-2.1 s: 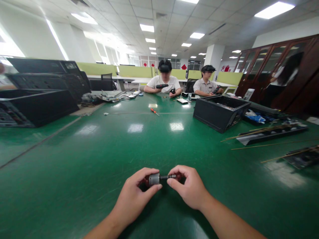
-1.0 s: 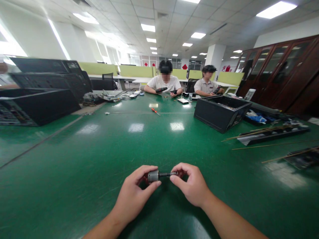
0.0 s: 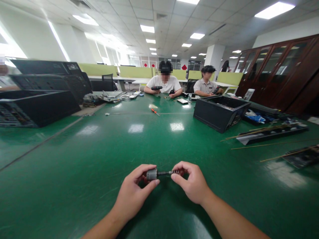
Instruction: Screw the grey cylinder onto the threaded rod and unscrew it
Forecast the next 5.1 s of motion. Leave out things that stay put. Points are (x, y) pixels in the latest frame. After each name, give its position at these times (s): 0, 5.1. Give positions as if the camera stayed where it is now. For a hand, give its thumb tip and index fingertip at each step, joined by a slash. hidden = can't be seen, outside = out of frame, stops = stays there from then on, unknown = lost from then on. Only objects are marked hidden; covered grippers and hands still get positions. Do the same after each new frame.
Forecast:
grey cylinder with threaded rod: (158, 174) (126, 169)
left hand: (157, 180)/(156, 169) (143, 172)/(138, 162)
right hand: (173, 176)/(172, 175) (166, 189)/(163, 172)

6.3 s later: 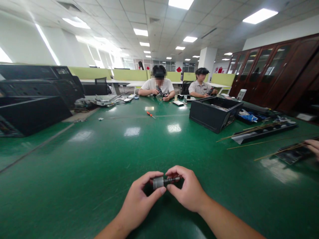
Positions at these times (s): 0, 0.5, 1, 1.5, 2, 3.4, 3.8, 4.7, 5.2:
right hand: (170, 187)/(166, 179) (168, 186)/(165, 183) (168, 187)/(166, 185) (168, 186)/(166, 185) (168, 186)/(167, 185) (169, 185)/(167, 184) (169, 184)/(168, 183) stops

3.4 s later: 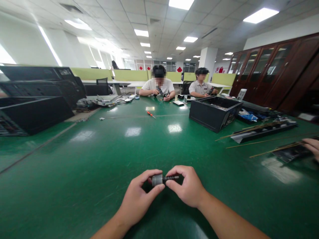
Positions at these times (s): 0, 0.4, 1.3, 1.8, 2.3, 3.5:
left hand: (162, 184)/(162, 174) (161, 183)/(161, 173) (161, 182)/(160, 173) (161, 182)/(160, 172) (160, 181)/(159, 171) (159, 179)/(157, 168)
right hand: (168, 182)/(166, 181) (168, 181)/(167, 179) (167, 180)/(167, 179) (168, 179)/(168, 178) (169, 179)/(168, 178) (171, 176)/(170, 175)

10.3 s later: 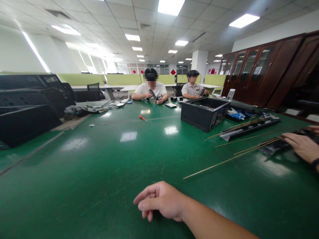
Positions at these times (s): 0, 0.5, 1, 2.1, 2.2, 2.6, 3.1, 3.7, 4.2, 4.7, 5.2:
grey cylinder with threaded rod: hidden hidden (108, 183) (146, 190) stops
right hand: (135, 211)/(133, 207) (134, 212)/(133, 208) (149, 200)/(149, 178) (152, 194)/(147, 189) (151, 193)/(147, 191) (149, 194)/(148, 192) (151, 193)/(149, 192) stops

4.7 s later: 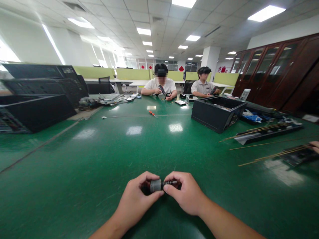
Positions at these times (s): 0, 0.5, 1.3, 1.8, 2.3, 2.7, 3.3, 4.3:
right hand: (165, 188)/(163, 188) (165, 187)/(163, 188) (165, 187)/(164, 186) (166, 186)/(165, 187) (167, 185)/(166, 185) (168, 185)/(167, 184) (169, 184)/(167, 184) (170, 182)/(170, 182)

